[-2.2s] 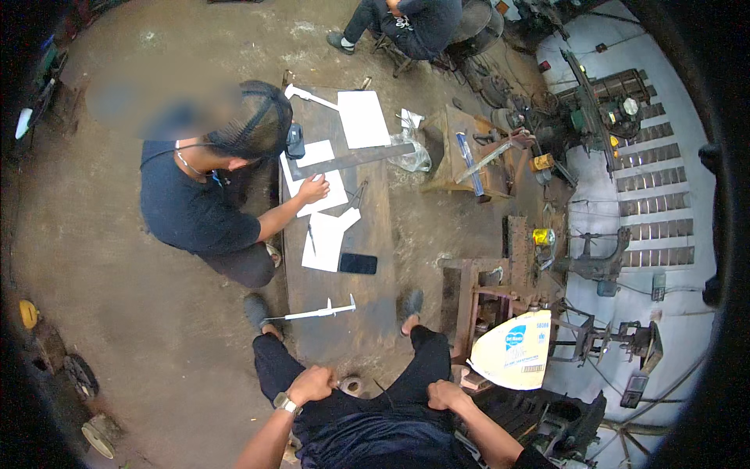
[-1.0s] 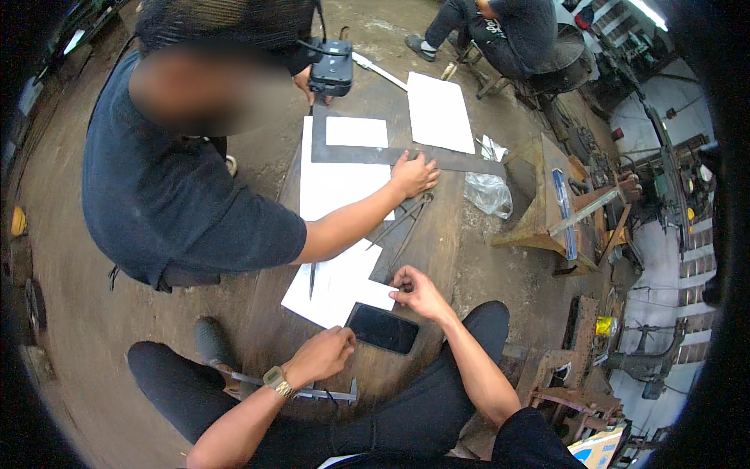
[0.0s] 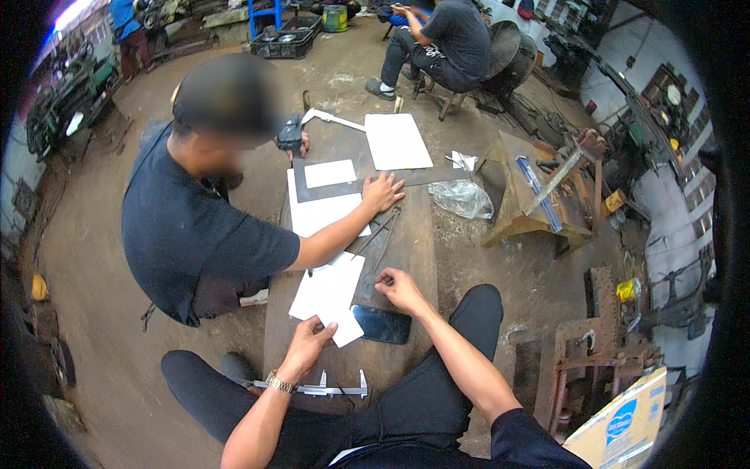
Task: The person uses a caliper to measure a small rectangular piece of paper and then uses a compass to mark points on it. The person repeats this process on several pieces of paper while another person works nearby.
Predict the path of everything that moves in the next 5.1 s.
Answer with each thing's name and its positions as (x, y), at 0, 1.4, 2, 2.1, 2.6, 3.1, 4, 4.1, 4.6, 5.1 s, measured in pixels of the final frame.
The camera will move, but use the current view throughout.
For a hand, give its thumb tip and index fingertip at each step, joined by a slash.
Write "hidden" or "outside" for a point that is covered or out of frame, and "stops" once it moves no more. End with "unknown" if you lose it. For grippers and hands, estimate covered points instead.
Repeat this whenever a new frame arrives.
small folded white paper: (340, 322) (335, 323) (295, 320) (292, 318) (282, 317) (286, 318) (291, 324) (292, 322) (303, 321) (298, 332)
metal divider compass: (382, 232) (448, 303) (425, 350) (420, 350) (396, 354) (381, 391) (394, 362) (395, 361) (397, 368) (400, 360)
left hand: (337, 325)/(339, 323) (348, 335)/(350, 330) (330, 348)/(329, 339) (329, 348)/(327, 339) (328, 348)/(326, 339) (327, 347)/(328, 341) (324, 347)/(321, 341) (323, 347)/(322, 341) (324, 343)/(327, 339) (325, 345)/(322, 344)
right hand: (376, 285)/(378, 279) (384, 341)/(396, 328) (359, 356)/(371, 349) (357, 356)/(370, 349) (349, 357)/(357, 350) (346, 361)/(354, 358) (347, 351)/(361, 349) (348, 350)/(361, 348) (351, 355)/(362, 352) (349, 352)/(366, 352)

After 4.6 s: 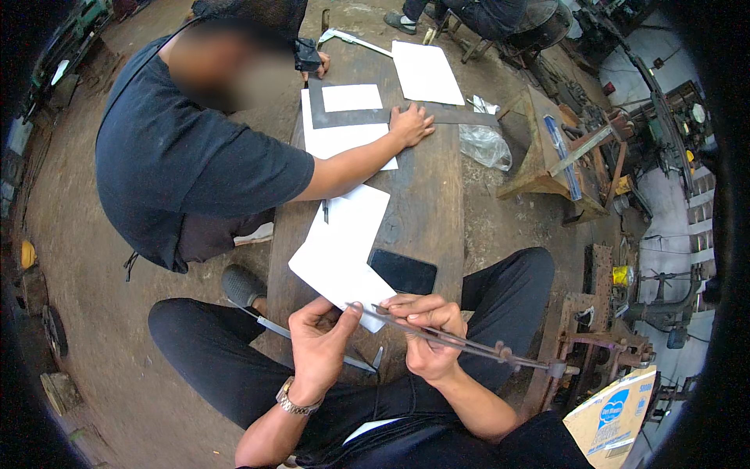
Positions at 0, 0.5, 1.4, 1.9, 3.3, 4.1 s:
small folded white paper: (346, 281) (336, 299) (418, 219) (417, 228) stops
metal divider compass: (469, 346) (472, 336) (481, 235) (452, 238) (435, 239) (431, 236)
left hand: (358, 304)/(360, 298) (362, 308)/(357, 306) (425, 240)/(420, 237) (412, 243)/(404, 232) (403, 229)/(404, 227) (396, 242)/(401, 238)
right hand: (395, 321)/(411, 318) (394, 318)/(416, 319) (443, 239)/(447, 240) (434, 247)/(436, 244) (433, 249)/(431, 239) (429, 248)/(430, 243)

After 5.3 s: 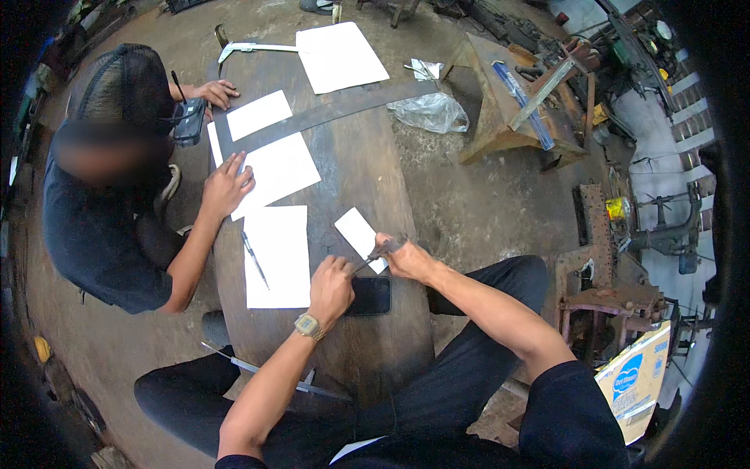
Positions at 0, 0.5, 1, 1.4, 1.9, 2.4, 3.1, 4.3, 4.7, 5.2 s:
small folded white paper: (360, 238) (362, 238) (364, 240) (366, 236) (368, 236) (366, 236) (381, 218) (259, 275) (208, 273) (200, 287)
metal divider compass: (376, 254) (405, 241) (388, 240) (394, 242) (384, 242) (387, 239) (438, 201) (419, 227) (404, 225) (379, 231)
left hand: (344, 272)/(346, 268) (337, 226)/(332, 213) (345, 230)/(335, 228) (344, 222)/(340, 219) (353, 215)/(343, 212) (344, 216)/(339, 215) (376, 238)/(370, 228) (292, 314)/(278, 287) (226, 306)/(216, 281) (219, 314)/(208, 292)
right hand: (384, 252)/(381, 249) (381, 250)/(383, 248) (382, 250)/(383, 242) (380, 250)/(381, 237) (381, 251)/(381, 242) (381, 251)/(381, 245) (390, 228)/(397, 226) (386, 243)/(388, 240) (388, 238)/(389, 235) (367, 248)/(375, 258)

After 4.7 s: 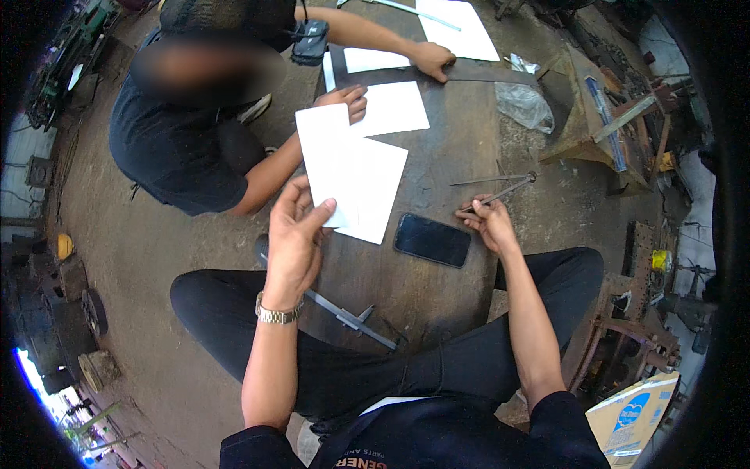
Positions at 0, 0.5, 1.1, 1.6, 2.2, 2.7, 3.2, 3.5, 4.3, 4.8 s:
small folded white paper: (327, 164) (312, 176) (310, 182) (298, 183) (247, 181) (239, 188) (305, 183) (342, 190) (333, 198) (334, 199)
metal divider compass: (498, 188) (477, 186) stops
steel vernier caliper: (341, 314) (341, 314) (341, 314) (341, 314) (322, 302) (315, 285) (398, 266) (386, 271) (380, 277) (381, 278)
left hand: (332, 203)/(325, 179) (320, 210)/(312, 189) (313, 213)/(306, 195) (302, 213)/(293, 195) (254, 216)/(244, 195) (249, 218)/(238, 200) (322, 225)/(319, 200) (354, 234)/(353, 209) (349, 249)/(349, 224) (351, 254)/(353, 229)
right hand: (475, 200)/(475, 198) (454, 203)/(459, 215) (424, 205)/(432, 207) (368, 401)/(351, 399) (330, 310)/(333, 299) (328, 296)/(332, 288) (400, 267)/(385, 268) (384, 270)/(373, 277) (384, 277)/(374, 284) (385, 280)/(374, 287)

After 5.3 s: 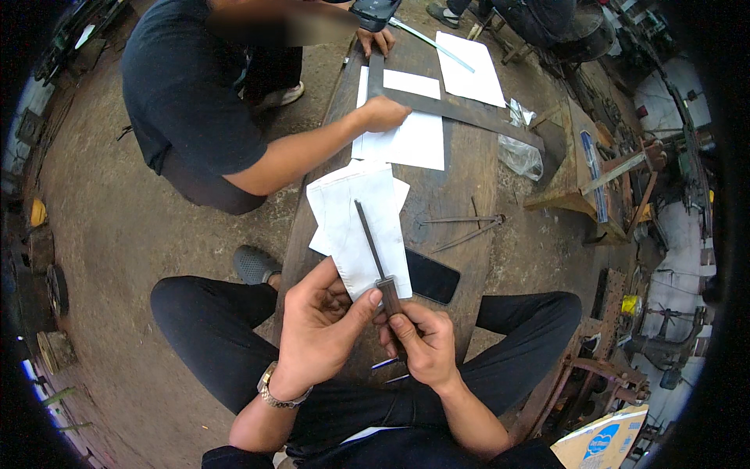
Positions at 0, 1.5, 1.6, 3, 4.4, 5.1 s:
small folded white paper: (361, 233) (358, 237) (358, 237) (426, 209) (414, 336) (414, 336)
steel vernier caliper: (394, 313) (393, 314) (393, 314) (469, 286) (510, 283) (522, 291)
black smartphone: (430, 278) (430, 278) (430, 278) (430, 278) (430, 278) (417, 309)
left hand: (379, 290)/(377, 264) (377, 288)/(373, 267) (377, 288)/(373, 266) (408, 217)/(405, 202) (396, 319)/(414, 306) (391, 317)/(409, 257)
right hand: (391, 314)/(377, 320) (389, 317)/(375, 323) (389, 317)/(375, 323) (479, 277)/(469, 277) (524, 276)/(511, 278) (540, 279)/(527, 280)

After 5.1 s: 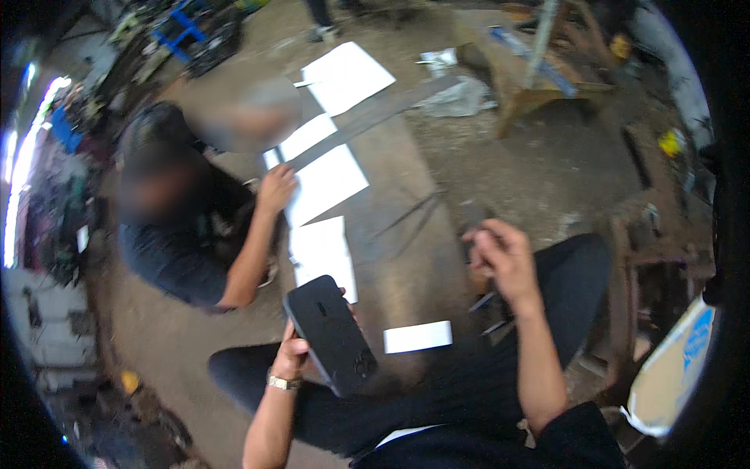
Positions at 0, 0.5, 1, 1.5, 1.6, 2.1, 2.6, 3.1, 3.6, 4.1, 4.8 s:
small folded white paper: (417, 337) (417, 337) (417, 337) (417, 337) (417, 337) (417, 337) (417, 337) (406, 307) (373, 260) stops
steel vernier caliper: (484, 249) (475, 244) (467, 252) (458, 256) (448, 254) (437, 264) (452, 258) (452, 275) (411, 304) (402, 303) (404, 306)
black smartphone: (330, 334) (261, 407) (319, 377) (344, 344) (349, 343) (347, 342) (339, 341) stops
left hand: (313, 347)/(339, 289) (290, 426)/(244, 381) (335, 392)/(297, 363) (324, 335)/(332, 327) (329, 336)/(332, 326) (339, 341)/(327, 326) (389, 342)/(387, 319) (406, 304)/(398, 290) (370, 261)/(351, 244) (378, 281)/(368, 260) (380, 283)/(372, 263)
right hand: (478, 235)/(469, 242) (469, 234)/(460, 241) (460, 237)/(451, 246) (449, 240)/(442, 251) (438, 245)/(434, 255) (423, 258)/(422, 268) (443, 249)/(436, 256) (445, 265)/(442, 272) (404, 295)/(406, 284) (397, 299)/(398, 278) (400, 302)/(398, 287)

